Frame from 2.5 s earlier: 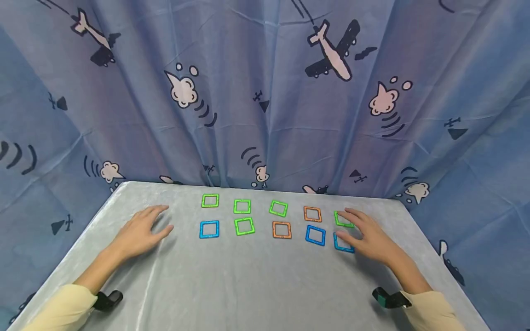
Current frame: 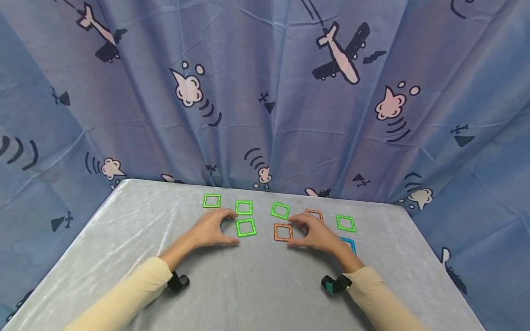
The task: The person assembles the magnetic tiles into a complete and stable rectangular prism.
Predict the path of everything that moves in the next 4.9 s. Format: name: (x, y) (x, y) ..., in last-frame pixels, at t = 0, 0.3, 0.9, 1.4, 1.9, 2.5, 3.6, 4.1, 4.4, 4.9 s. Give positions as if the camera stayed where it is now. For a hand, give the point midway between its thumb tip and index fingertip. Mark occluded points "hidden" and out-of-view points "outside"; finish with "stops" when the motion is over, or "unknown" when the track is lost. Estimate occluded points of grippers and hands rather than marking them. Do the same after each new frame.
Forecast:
green square magnetic tile: (246, 228) (246, 228) (246, 228) (246, 228) (245, 229) (249, 229) (253, 232) stops
orange square magnetic tile: (283, 233) (283, 233) (283, 232) (283, 233) (284, 232) (282, 231) (272, 232) stops
left hand: (248, 228) (250, 228) (251, 229) (252, 227) (252, 229) (256, 228) (261, 231) (260, 233) (261, 234) (244, 227)
right hand: (296, 232) (294, 232) (293, 233) (293, 233) (293, 233) (292, 233) (282, 233) stops

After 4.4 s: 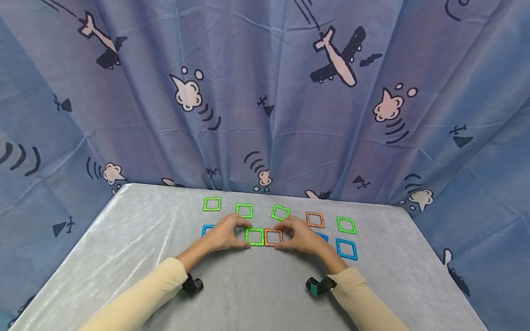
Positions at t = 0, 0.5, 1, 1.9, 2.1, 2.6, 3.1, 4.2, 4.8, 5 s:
light blue square magnetic tile: (208, 230) (208, 230) (208, 230) (208, 230) (212, 233) (213, 233) (212, 232) (212, 229) (219, 229) (221, 229)
left hand: (261, 236) (244, 230) (229, 229) (216, 232) (217, 232) (217, 233) (217, 231) (216, 226) (224, 224) (226, 224)

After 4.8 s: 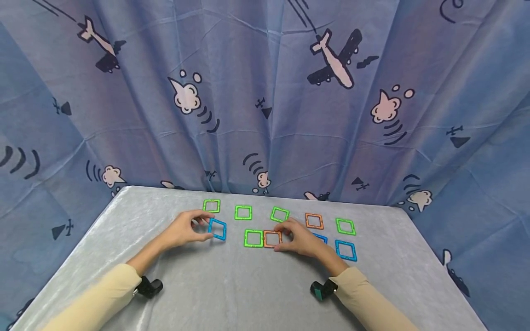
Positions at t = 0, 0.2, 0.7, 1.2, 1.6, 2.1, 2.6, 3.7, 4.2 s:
light blue square magnetic tile: (217, 230) (219, 229) (223, 231) (229, 232) (232, 232) (235, 234) (237, 234) (241, 232) (241, 232)
left hand: (223, 226) (225, 226) (230, 227) (235, 228) (239, 229) (242, 231) (244, 232) (252, 227) (253, 228)

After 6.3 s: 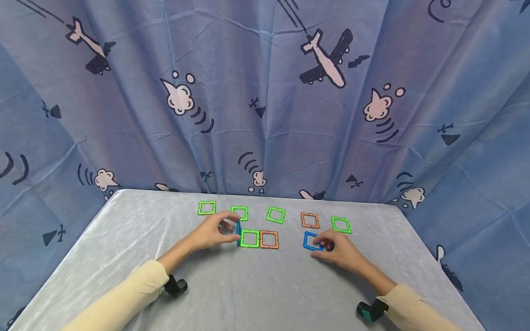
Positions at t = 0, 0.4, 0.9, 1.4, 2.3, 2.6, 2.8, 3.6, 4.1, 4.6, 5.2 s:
dark blue square magnetic tile: (313, 241) (313, 240) (312, 241) (310, 235) (286, 233) (280, 234) (275, 236) (262, 242) (259, 244) (252, 245) (248, 244)
right hand: (321, 249) (320, 250) (320, 249) (318, 241) (301, 237) (295, 236) (291, 237) (276, 237) (270, 237) (264, 238) (259, 238)

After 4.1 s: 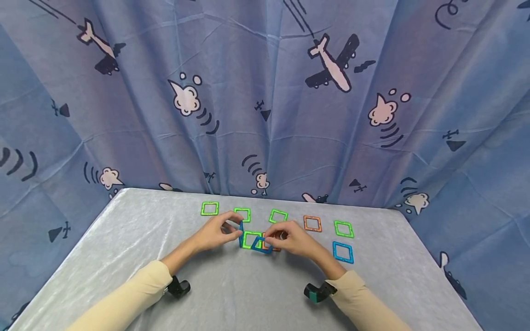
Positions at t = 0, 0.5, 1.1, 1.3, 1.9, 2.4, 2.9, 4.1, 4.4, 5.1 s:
dark blue square magnetic tile: (263, 246) (257, 247) (253, 246) stops
right hand: (273, 239) (266, 240) (262, 240) (261, 239) (259, 240) (259, 239) (263, 241) stops

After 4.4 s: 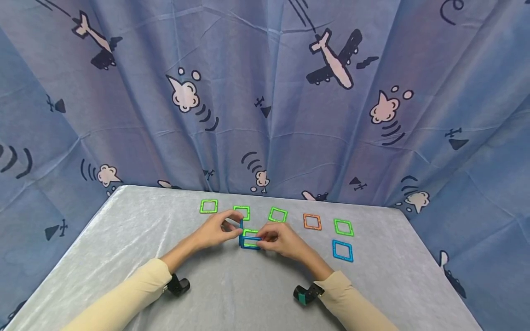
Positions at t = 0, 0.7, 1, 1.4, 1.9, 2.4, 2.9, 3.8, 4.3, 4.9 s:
right hand: (266, 241) (264, 241) (264, 242) (269, 241) (295, 239) (328, 242) (347, 248) (355, 253) (351, 255) (350, 257)

